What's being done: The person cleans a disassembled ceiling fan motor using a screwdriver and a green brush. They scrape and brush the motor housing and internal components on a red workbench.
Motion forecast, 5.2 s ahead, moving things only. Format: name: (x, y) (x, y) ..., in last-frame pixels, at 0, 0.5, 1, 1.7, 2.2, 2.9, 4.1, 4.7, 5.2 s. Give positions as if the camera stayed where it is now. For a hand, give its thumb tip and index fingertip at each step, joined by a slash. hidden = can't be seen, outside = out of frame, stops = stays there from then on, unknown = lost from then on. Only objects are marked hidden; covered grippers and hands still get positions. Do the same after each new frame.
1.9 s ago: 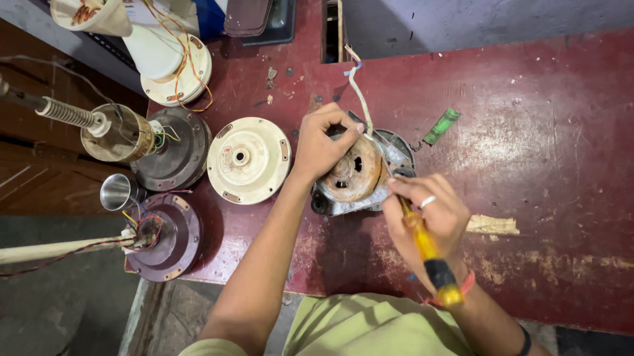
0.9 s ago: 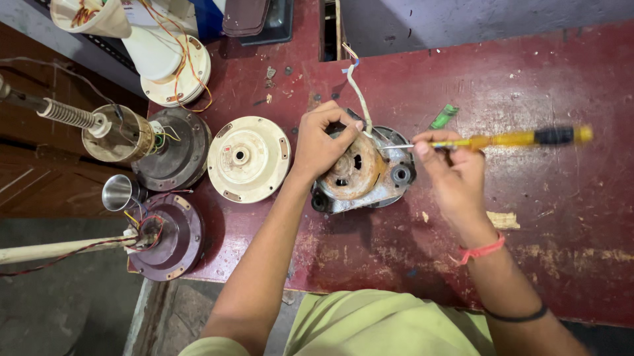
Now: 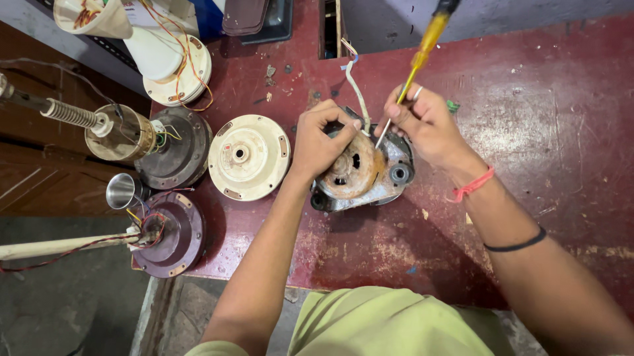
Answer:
yellow-handled screwdriver: (419, 61) (421, 61) (432, 64) (455, 211) (431, 224) (425, 225) (413, 221) (423, 208) (425, 219)
left hand: (358, 125)/(351, 127) (358, 125)/(352, 125) (357, 125)/(350, 126) (357, 125)/(350, 126) (357, 124)/(352, 123) (357, 124)/(351, 124) (375, 170)/(359, 121) stops
right hand: (390, 108)/(389, 112) (391, 109)/(390, 113) (399, 106)/(397, 110) (405, 178)/(407, 173) (394, 184)/(401, 181) (395, 196)/(402, 178) (391, 186)/(397, 173) (396, 177)/(399, 166) (399, 179)/(401, 166)

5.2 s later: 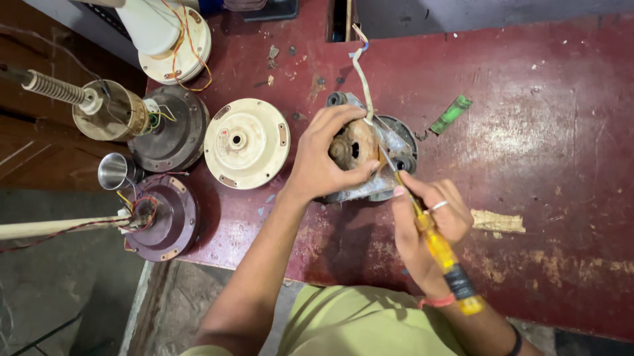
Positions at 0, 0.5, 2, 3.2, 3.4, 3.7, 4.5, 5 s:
yellow-handled screwdriver: (425, 222) (422, 227) (422, 234) (426, 218) (452, 163) (473, 71) (427, 46) (427, 40)
right hand: (400, 178)/(404, 165) (397, 181)/(401, 168) (391, 196)/(396, 184) (399, 185)/(401, 170) (403, 149)/(405, 136) (438, 80)/(424, 97) (393, 97)/(391, 86) (386, 98)/(388, 93)

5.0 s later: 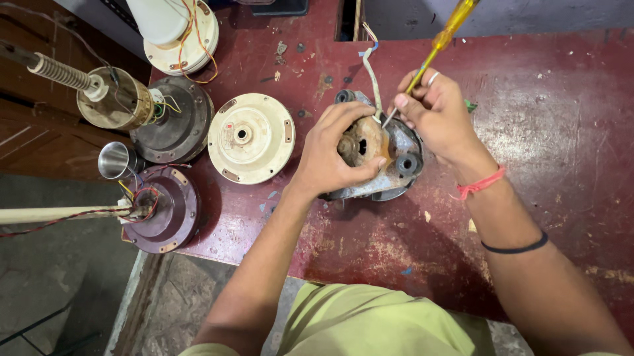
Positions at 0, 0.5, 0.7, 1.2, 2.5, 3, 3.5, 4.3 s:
yellow-handled screwdriver: (441, 42) (442, 46) (431, 49) (426, 48) (439, 57) (443, 60) (450, 58) (436, 57)
right hand: (396, 99)/(398, 93) (402, 103)/(404, 94) (395, 109)/(395, 102) (392, 111)/(394, 104) (395, 116)/(399, 107) (397, 117)/(399, 109) (401, 117)/(403, 110) (392, 120)/(396, 113)

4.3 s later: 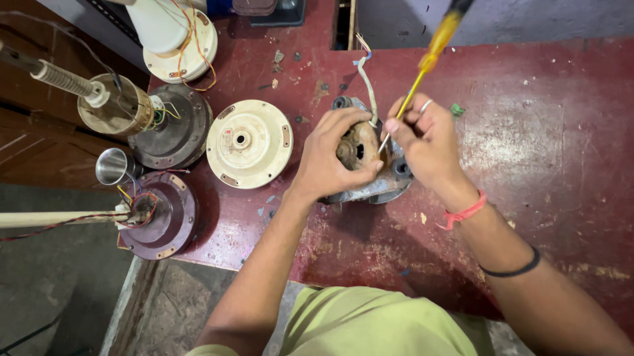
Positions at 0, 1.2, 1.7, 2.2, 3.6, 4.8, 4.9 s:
yellow-handled screwdriver: (428, 63) (442, 63) (441, 62) (423, 55) (391, 36) (559, 141) (549, 149)
left hand: (376, 167)/(367, 118) (383, 176)/(367, 113) (378, 175)/(364, 118) (372, 171)/(358, 118) (372, 171)/(354, 116) (272, 134)/(291, 148) (281, 137)/(292, 137)
right hand: (388, 123)/(391, 117) (400, 112)/(403, 104) (403, 107)/(408, 101) (402, 108)/(404, 104) (388, 102)/(389, 92) (528, 173)/(534, 177) (514, 182)/(525, 185)

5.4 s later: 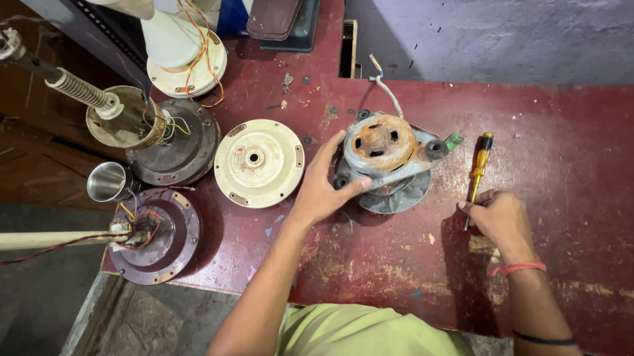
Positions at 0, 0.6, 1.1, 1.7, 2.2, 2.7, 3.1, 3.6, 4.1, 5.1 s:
small green brush: (449, 145) (449, 142) (450, 140) (452, 136) (491, 143) (415, 151) (408, 153) (416, 150) stops
left hand: (370, 182)/(343, 131) (377, 184)/(342, 124) (379, 178)/(344, 121) (387, 178)/(349, 115) (389, 183)/(353, 121) (386, 182)/(349, 118) (385, 184)/(350, 122) stops
right hand: (463, 206)/(475, 206) (444, 168)/(442, 158) (453, 163)/(452, 150) (452, 138)/(454, 135) (497, 150)/(493, 144) (402, 163)/(401, 145) (389, 162)/(394, 159) (394, 158)/(411, 170) (398, 160)/(416, 172) (400, 161)/(413, 168)

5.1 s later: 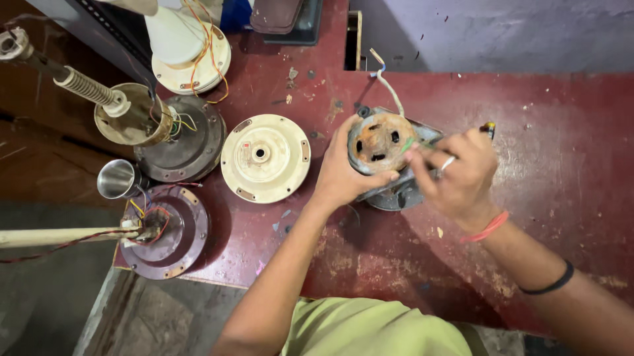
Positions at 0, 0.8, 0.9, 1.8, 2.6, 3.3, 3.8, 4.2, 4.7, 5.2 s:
rusty motor with triangular bracket: (386, 154) (390, 158) (395, 162) (410, 162) (414, 169) (412, 165) (412, 167) (415, 171) (413, 166) (413, 164)
small green brush: (425, 148) (412, 174) (419, 174) (436, 181) (427, 199) (432, 181) (433, 182) (450, 185) (459, 177) (451, 177)
left hand: (394, 181)/(355, 122) (391, 190)/(362, 118) (399, 196)/(371, 118) (410, 200)/(395, 120) (410, 206)/(396, 127) (411, 205)/(392, 126) (404, 208)/(400, 125) (410, 209)/(399, 126) (419, 202)/(389, 125) (415, 202)/(388, 120)
right hand: (406, 159)/(419, 166) (399, 169)/(420, 186) (407, 171)/(425, 190) (427, 181)/(438, 192) (419, 188)/(435, 205) (425, 182)/(445, 202) (424, 185)/(452, 204) (433, 188)/(450, 204) (439, 180)/(452, 191) (432, 179)/(444, 197)

